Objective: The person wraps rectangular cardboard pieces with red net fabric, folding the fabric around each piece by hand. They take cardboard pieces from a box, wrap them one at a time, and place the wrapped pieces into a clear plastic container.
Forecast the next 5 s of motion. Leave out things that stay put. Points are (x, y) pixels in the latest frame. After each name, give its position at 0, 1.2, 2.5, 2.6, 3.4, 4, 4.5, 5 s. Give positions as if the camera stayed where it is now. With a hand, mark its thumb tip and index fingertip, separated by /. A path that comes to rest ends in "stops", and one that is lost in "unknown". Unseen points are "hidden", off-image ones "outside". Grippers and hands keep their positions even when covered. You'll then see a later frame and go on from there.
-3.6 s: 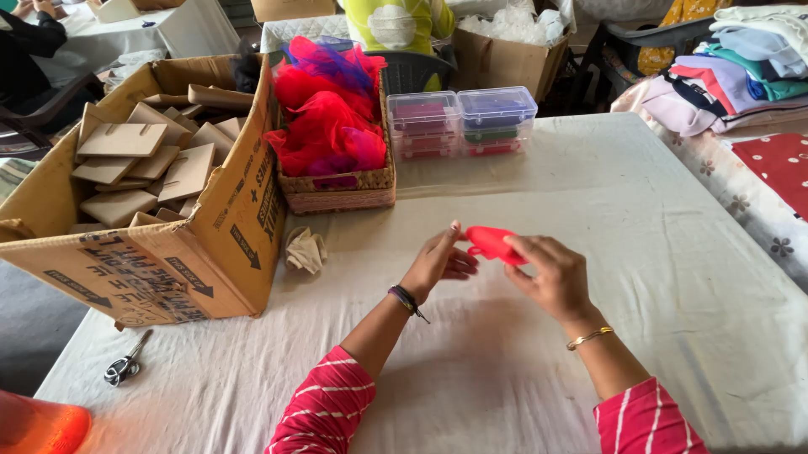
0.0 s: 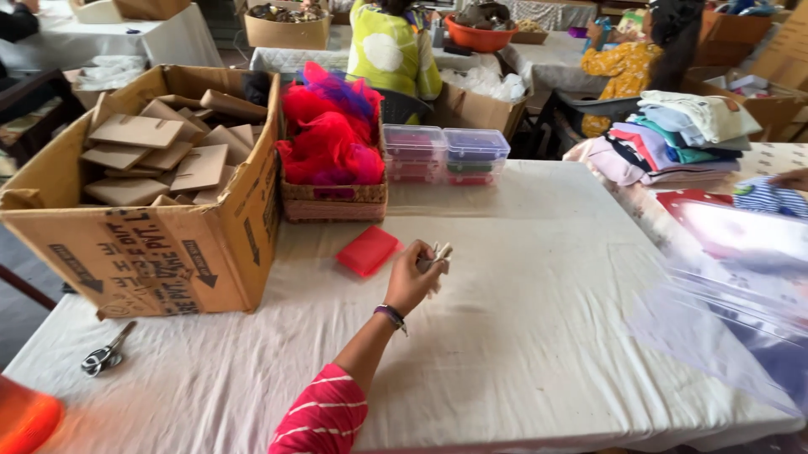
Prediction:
small off-white wiping cloth: (436, 261) (464, 264) (480, 243) (492, 238) (463, 247) (457, 247) hidden hidden
clear plastic container with hinged lid: hidden (484, 309) (482, 304) (477, 299) (479, 306) (475, 300) stops
left hand: (443, 258)/(430, 255) (459, 258)/(441, 229) (455, 259)/(443, 235) (451, 256)/(439, 231) (453, 257)/(440, 237) (446, 256)/(433, 237) stops

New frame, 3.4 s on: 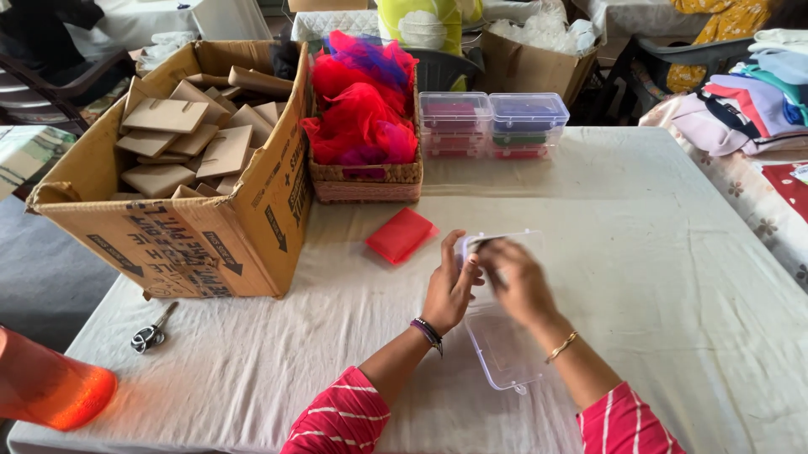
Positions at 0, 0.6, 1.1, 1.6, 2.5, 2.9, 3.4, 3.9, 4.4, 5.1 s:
small off-white wiping cloth: (482, 247) (475, 248) hidden hidden (475, 274) (514, 241) (500, 243) (485, 245) (471, 247) (467, 266)
clear plastic container with hinged lid: (505, 309) (500, 303) (497, 295) (498, 302) (495, 299) (503, 305) (499, 302) (502, 306) (500, 311) (478, 285)
left hand: (474, 255)/(462, 231) (467, 254)/(454, 231) (465, 255)/(449, 223) (462, 252)/(450, 228) (463, 246)/(454, 234) (472, 251)/(464, 239) (462, 247)/(454, 237) (466, 251)/(463, 245) (461, 247)/(466, 245) (442, 236)/(442, 234)
right hand: (490, 262)/(486, 254) (472, 284)/(468, 265) (467, 291)/(457, 281) (468, 290)/(459, 283) (486, 285)/(476, 278) (517, 248)/(521, 247) (464, 283)/(462, 277) (465, 286)/(465, 278) (483, 266)/(476, 253) (473, 274)/(468, 272)

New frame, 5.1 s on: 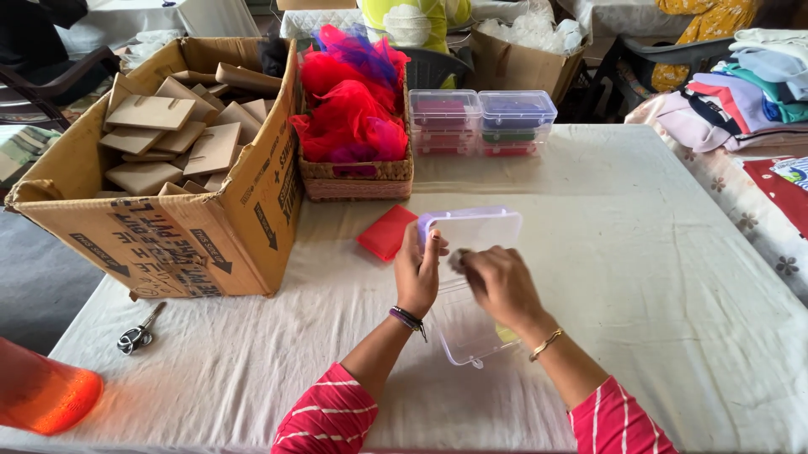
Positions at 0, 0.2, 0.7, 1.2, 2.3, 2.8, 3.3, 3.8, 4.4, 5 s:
small off-white wiping cloth: (461, 261) (444, 269) (426, 293) (453, 285) (485, 279) (508, 256) (495, 260) (486, 269) (496, 257) (512, 232)
clear plastic container with hinged lid: (472, 280) (473, 280) (441, 246) (439, 241) (447, 234) (456, 219) (463, 223) (456, 223) (439, 217) (467, 222)
left hand: (436, 230)/(436, 228) (432, 230)/(436, 230) (392, 220)/(399, 213) (386, 219)/(397, 214) (413, 226)/(416, 217) (451, 239)/(450, 214) (456, 244)/(452, 219) (449, 239)/(449, 219) (421, 235)/(439, 219) (443, 240)/(458, 225)
right hand: (466, 269)/(461, 267) (452, 289)/(447, 280) (444, 302)/(432, 294) (468, 294)/(451, 288) (486, 285)/(479, 279) (500, 263)/(495, 253) (488, 267)/(484, 257) (483, 274)/(478, 267) (487, 274)/(485, 261) (512, 246)/(510, 234)

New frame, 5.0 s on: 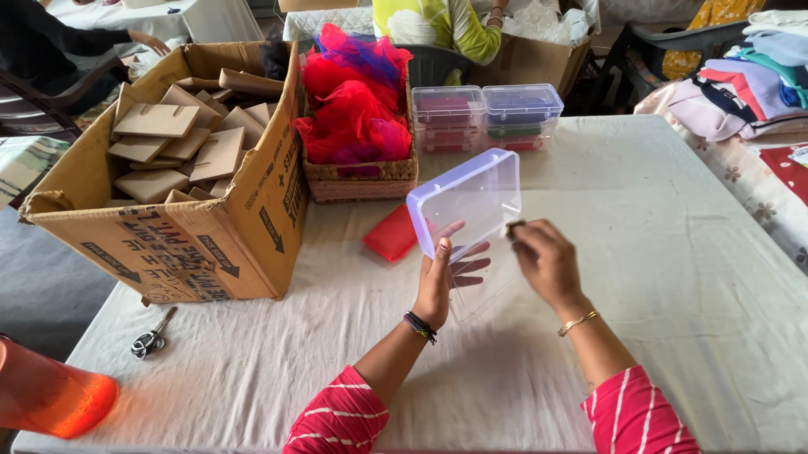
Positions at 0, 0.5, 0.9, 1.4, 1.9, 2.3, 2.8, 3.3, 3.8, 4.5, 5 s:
small off-white wiping cloth: (514, 230) (506, 256) (508, 250) (558, 210) (479, 261) (523, 242) (574, 221) (500, 230) (515, 220) (539, 239) (553, 218)
clear plastic container with hinged lid: (468, 221) (519, 256) (534, 280) (529, 268) (486, 232) (516, 224) (489, 236) (500, 239) (481, 235) (523, 253) (510, 249)
left hand: (445, 240)/(461, 224) (489, 276)/(491, 243) (515, 297)/(513, 274) (504, 284)/(507, 270) (470, 269)/(457, 233) (486, 293)/(437, 213) (470, 265)/(463, 247) (490, 277)/(477, 227) (480, 269)/(481, 232) (497, 302)/(512, 276) (499, 283)/(486, 250)
right hand: (515, 243)/(512, 232) (485, 268)/(484, 258) (512, 251)/(517, 249) (559, 219)/(561, 219) (478, 275)/(463, 252) (587, 230)/(552, 231) (595, 201)/(582, 206) (510, 244)/(505, 230) (521, 232)/(515, 215) (549, 255)/(540, 242) (563, 229)/(556, 224)

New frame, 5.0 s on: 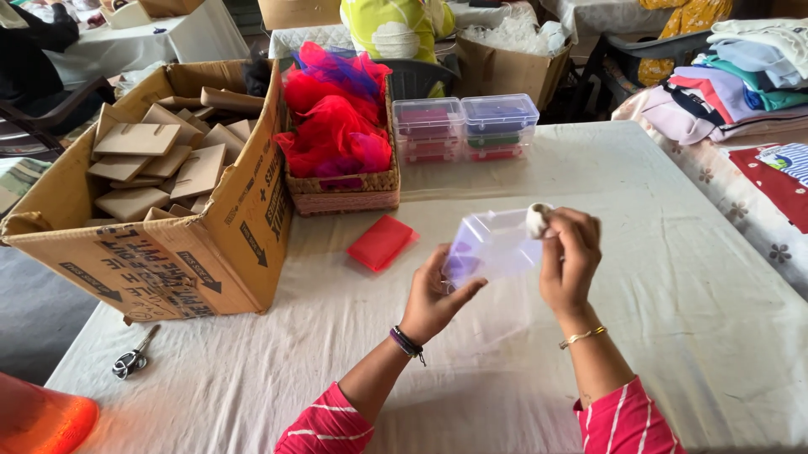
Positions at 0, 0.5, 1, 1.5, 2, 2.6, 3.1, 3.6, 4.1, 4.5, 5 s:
cardboard piece wrapped in red net: (381, 243) (381, 243) (381, 243) (381, 243) (386, 243) (447, 249) (513, 285) (510, 298) stops
small off-white wiping cloth: (538, 221) (466, 256) (567, 213) (618, 261) stops
clear plastic container with hinged lid: (497, 252) (502, 261) (512, 255) (504, 278) (504, 278) (504, 278) (504, 278) (504, 278) (504, 278) (504, 278) (510, 292)
left hand: (487, 286)/(474, 254) (487, 288)/(473, 257) (491, 289)/(477, 271) (437, 283)/(473, 253) (382, 249)/(348, 248) (435, 262)/(425, 240) (497, 303)/(484, 266) (489, 288)/(482, 288) (460, 257)/(441, 238) (423, 234)/(447, 234) (487, 331)/(475, 302)
right hand: (548, 232)/(541, 227) (475, 266)/(482, 257) (576, 222)/(577, 213) (553, 243)/(558, 238) (529, 245)/(540, 229) (491, 254)/(489, 229) (532, 285)/(515, 264) (512, 289)/(510, 276) (546, 243)/(560, 230) (598, 215)/(571, 211) (539, 326)/(509, 262)

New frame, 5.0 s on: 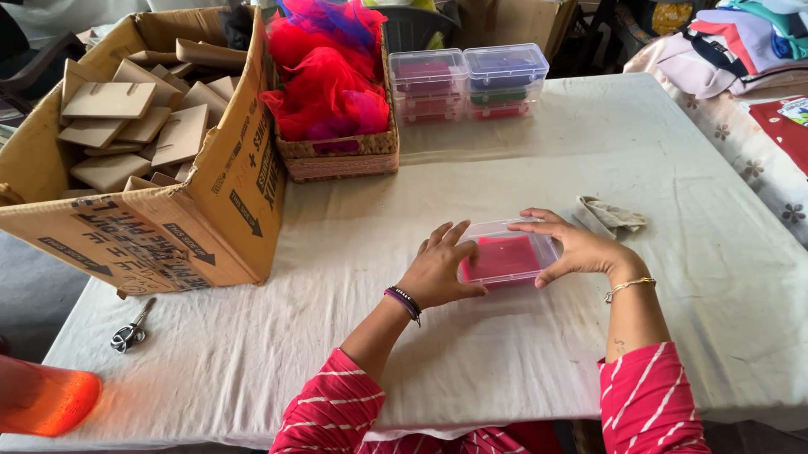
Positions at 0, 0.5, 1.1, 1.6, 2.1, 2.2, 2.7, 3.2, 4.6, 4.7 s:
cardboard piece wrapped in red net: (502, 260) (502, 260) (492, 232) (519, 186) (464, 67) (443, 61) (429, 53) (434, 60) stops
clear plastic container with hinged lid: (506, 255) (506, 255) (496, 226) (524, 177) (460, 58) (441, 54) (429, 48) (431, 55) stops
left hand: (484, 295)/(471, 267) (481, 297)/(472, 259) (475, 270)/(455, 227) (472, 269)/(449, 201) (472, 268)/(464, 227) (473, 267)/(465, 226) (478, 270)/(470, 227) (471, 255)/(464, 219) (152, 160)/(137, 97) (151, 159)/(140, 101)
right hand: (536, 288)/(507, 225) (539, 294)/(509, 234) (525, 264)/(522, 211) (537, 213)/(543, 187) (481, 92)/(480, 62) (465, 85)/(460, 56) (451, 73)/(449, 47) (546, 216)/(560, 186) (569, 234)/(574, 222) (568, 234)/(572, 221)

